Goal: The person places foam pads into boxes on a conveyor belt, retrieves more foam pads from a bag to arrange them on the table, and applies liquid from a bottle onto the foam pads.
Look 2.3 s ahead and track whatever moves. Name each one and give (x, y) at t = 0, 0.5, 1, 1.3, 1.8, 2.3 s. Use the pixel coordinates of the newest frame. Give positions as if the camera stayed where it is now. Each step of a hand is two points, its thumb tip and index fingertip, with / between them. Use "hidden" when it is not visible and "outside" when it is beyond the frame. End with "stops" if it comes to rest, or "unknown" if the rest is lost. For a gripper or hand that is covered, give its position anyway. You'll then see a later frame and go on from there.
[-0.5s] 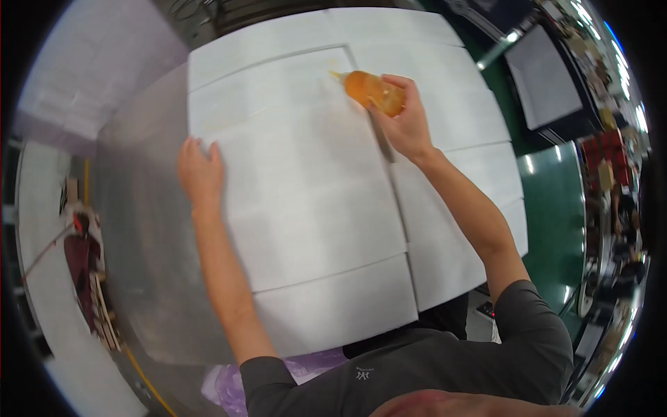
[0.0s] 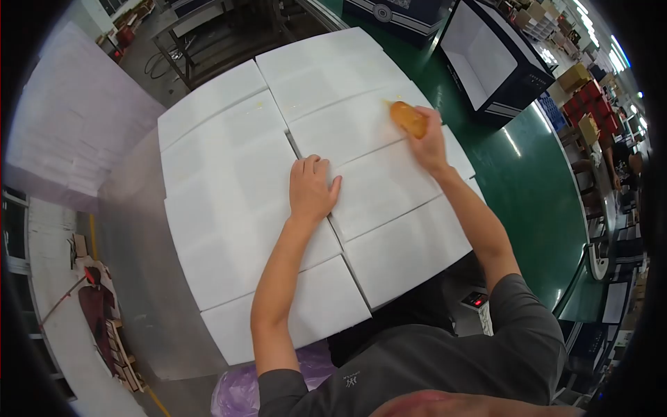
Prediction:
orange glue squeeze bottle: (407, 118) (376, 165) (411, 110) (381, 141) (336, 139) (230, 190)
left hand: (334, 176)/(327, 161) (324, 173)/(313, 165) unknown
right hand: (408, 131)/(416, 110) (385, 178)/(384, 155) (408, 122)/(418, 104) (387, 151)/(389, 130) (339, 151)/(344, 127) (245, 202)/(232, 178)

